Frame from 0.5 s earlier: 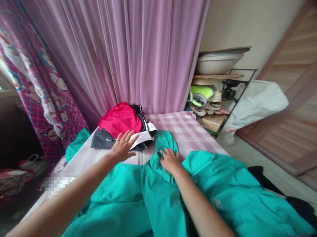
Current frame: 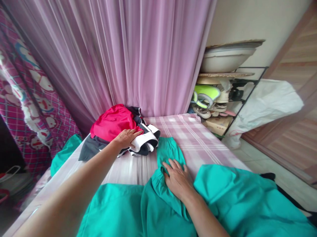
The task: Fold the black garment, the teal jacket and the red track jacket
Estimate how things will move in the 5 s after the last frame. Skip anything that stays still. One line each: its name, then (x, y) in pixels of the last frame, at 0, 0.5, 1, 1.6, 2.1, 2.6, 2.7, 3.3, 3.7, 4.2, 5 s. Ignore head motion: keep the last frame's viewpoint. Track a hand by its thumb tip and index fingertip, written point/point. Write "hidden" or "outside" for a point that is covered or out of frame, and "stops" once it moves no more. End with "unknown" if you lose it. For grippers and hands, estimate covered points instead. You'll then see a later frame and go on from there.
teal jacket: (168, 207) (168, 207) (168, 207) (168, 207) (168, 207) (168, 207) (168, 207) outside (154, 219) (156, 215) (148, 197)
red, black and white track jacket: (118, 129) (122, 125) (121, 126) (116, 127) (118, 126) (119, 126) (120, 113) stops
left hand: (135, 146)/(143, 133) (119, 107)/(110, 103) (146, 140)/(145, 127) (137, 131)/(140, 123) (114, 155)/(106, 141) (125, 144)/(114, 135) (122, 154)/(113, 143) (104, 175)/(105, 173) (110, 158)/(110, 149) (109, 157)/(109, 155) (88, 122)/(85, 123)
right hand: (164, 173)/(162, 163) (163, 171)/(162, 163) (163, 171)/(162, 163) (163, 171)/(162, 164) (164, 171)/(162, 164) (165, 168)/(165, 161) (169, 164)/(173, 155) (200, 109)/(193, 119) (184, 105)/(181, 119) (173, 189)/(172, 186) (188, 126)/(186, 125)

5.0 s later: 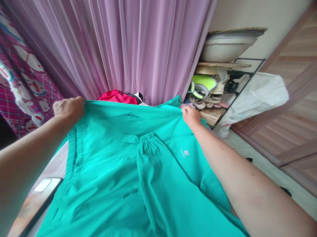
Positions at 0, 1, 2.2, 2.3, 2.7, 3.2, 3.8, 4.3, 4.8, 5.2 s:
teal jacket: (144, 171) (142, 158) (142, 179) (142, 177) (142, 171) (142, 168) (158, 176) (154, 178) (159, 181) (159, 175)
left hand: (86, 104)/(83, 106) (104, 232)/(109, 206) (67, 221)/(65, 210) (68, 211)/(64, 201) unknown
right hand: (183, 113)/(182, 112) (208, 179)/(198, 174) unknown

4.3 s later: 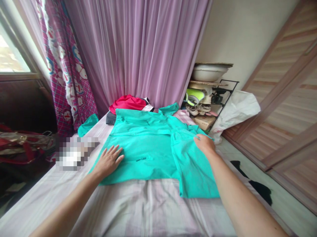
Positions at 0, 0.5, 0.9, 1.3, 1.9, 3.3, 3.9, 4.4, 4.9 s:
teal jacket: (154, 148) (157, 148) (157, 147) (157, 148) (158, 150) stops
left hand: (122, 157)/(122, 150) (126, 157)/(124, 150) (136, 155)/(133, 147) (136, 155)/(133, 147) (154, 170)/(152, 158) (112, 154)/(107, 149) (108, 162)/(108, 156) (108, 162)/(107, 155) (102, 159)/(97, 158)
right hand: (196, 139)/(196, 138) (198, 142)/(200, 137) (156, 145)/(158, 139) (188, 147)/(193, 143) (159, 166)/(160, 153) (162, 165)/(159, 159) (167, 167)/(163, 160) stops

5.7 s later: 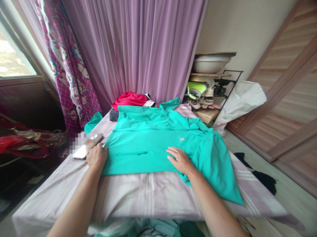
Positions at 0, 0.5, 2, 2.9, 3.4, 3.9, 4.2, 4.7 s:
left hand: (106, 146)/(103, 145) (144, 151)/(142, 145) (139, 153)/(139, 149) (151, 142)/(149, 138) (138, 137)/(137, 132) (139, 138)/(137, 132) (139, 138)/(137, 133) (134, 129)/(132, 125)
right hand: (168, 157)/(164, 152) (155, 151)/(155, 142) (151, 151)/(151, 143) (189, 139)/(191, 136) (190, 139)/(192, 136) (151, 134)/(151, 130) (180, 132)/(180, 129) (183, 133)/(184, 129)

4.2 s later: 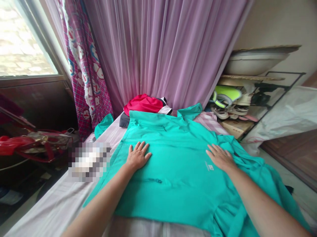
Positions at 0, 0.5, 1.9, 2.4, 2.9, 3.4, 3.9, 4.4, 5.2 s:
teal jacket: (173, 165) (173, 165) (176, 158) (175, 158) stops
left hand: (151, 153)/(149, 144) (145, 139)/(143, 133) (143, 132)/(135, 129) (143, 132)/(135, 129) (143, 132)/(135, 129) (143, 131)/(135, 129) (142, 130)/(137, 128) (142, 157)/(141, 148) (141, 170)/(140, 158)
right hand: (204, 150)/(204, 145) (209, 151)/(209, 145) (208, 131)/(207, 132) (213, 130)/(214, 131) (197, 132)/(197, 129) (200, 134)/(203, 130) (200, 157)/(199, 149) (213, 159)/(214, 152) (223, 181)/(221, 170)

